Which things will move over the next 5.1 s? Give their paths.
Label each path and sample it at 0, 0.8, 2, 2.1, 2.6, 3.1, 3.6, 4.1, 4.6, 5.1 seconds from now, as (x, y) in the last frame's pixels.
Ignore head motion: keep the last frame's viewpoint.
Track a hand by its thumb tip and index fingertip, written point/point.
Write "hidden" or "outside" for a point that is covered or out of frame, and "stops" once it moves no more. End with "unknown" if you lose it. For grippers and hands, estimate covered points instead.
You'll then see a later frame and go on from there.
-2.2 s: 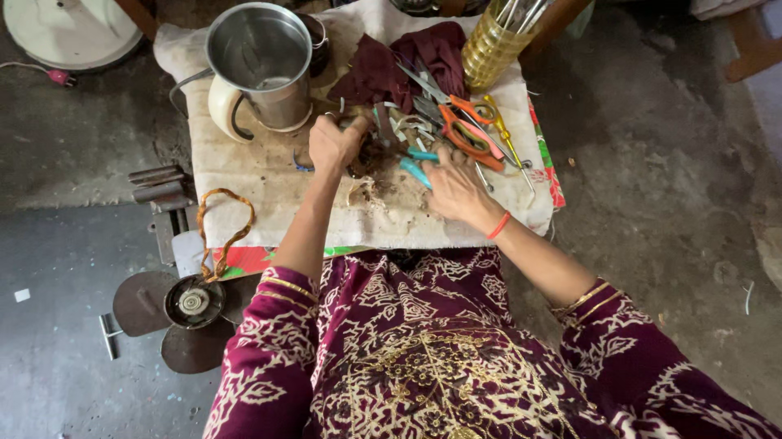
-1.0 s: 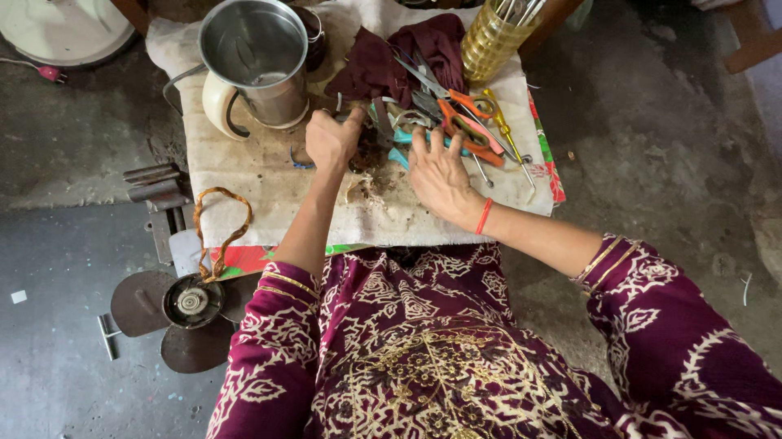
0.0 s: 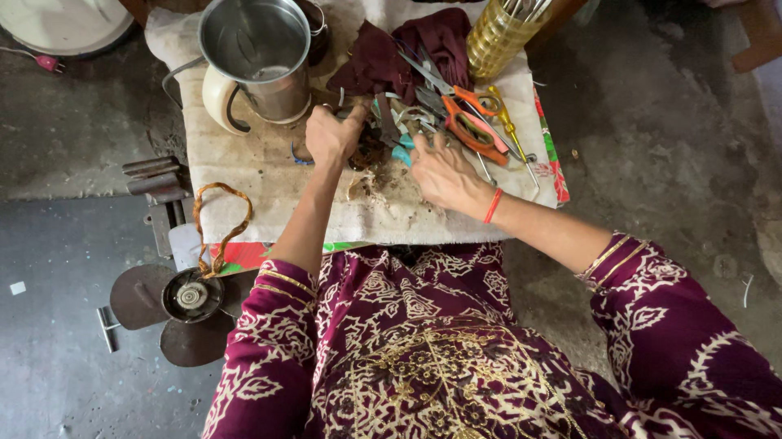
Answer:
teal-handled cutting pliers: (401, 146) (420, 143) (414, 145) (420, 150) (423, 158) (485, 172) (435, 142) (416, 155) stops
left hand: (364, 106)/(330, 115) (370, 102)/(335, 103) (378, 106)/(346, 102) (386, 109)/(352, 101) (399, 116)/(365, 106) (379, 104)/(346, 94) (372, 102)/(352, 97) (377, 106)/(346, 99) (391, 105)/(353, 110) (385, 101)/(353, 111)
right hand: (429, 176)/(432, 168) (446, 173)/(442, 156) (446, 166)/(445, 162) (443, 177)/(448, 171) (447, 184)/(453, 186) (491, 201)/(492, 190) (453, 170)/(455, 168) (440, 184)/(437, 171) stops

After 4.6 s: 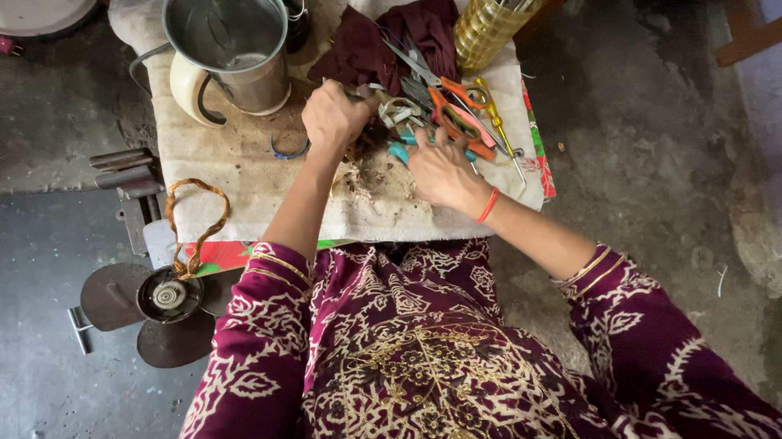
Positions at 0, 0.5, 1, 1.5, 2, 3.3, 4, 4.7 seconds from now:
teal-handled cutting pliers: (401, 145) (400, 147) (407, 159) (403, 146) (418, 147) (386, 154) (378, 143) (381, 143)
motor stator with burnt copper windings: (360, 132) (361, 133) (352, 136) (359, 129) (355, 117) (350, 116) (356, 115) (357, 114)
left hand: (378, 97)/(340, 100) (372, 92)/(340, 101) (375, 110)/(361, 99) (367, 89)/(324, 79) (357, 99)/(351, 84) (358, 70)/(343, 74) (360, 71)/(344, 78) (361, 71)/(348, 83)
right hand: (431, 177)/(428, 163) (428, 177)/(429, 168) (432, 183)/(433, 175) (431, 171)/(425, 152) (424, 176)/(431, 153) (406, 192)/(405, 160) (400, 187)/(403, 170) (405, 165)/(411, 164)

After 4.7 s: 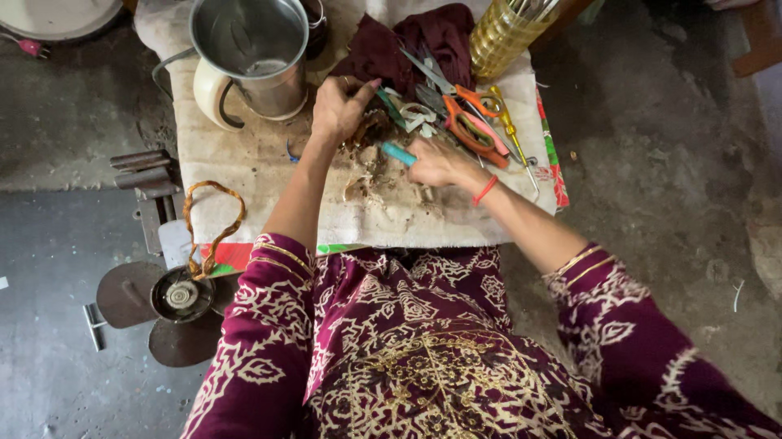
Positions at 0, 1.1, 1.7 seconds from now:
teal-handled cutting pliers: (393, 152) (403, 153) (416, 156)
left hand: (376, 83)/(363, 94) (361, 83)/(361, 90) (363, 73)/(350, 79)
right hand: (416, 175)/(422, 174) (433, 172)/(420, 175) (442, 181)/(437, 172)

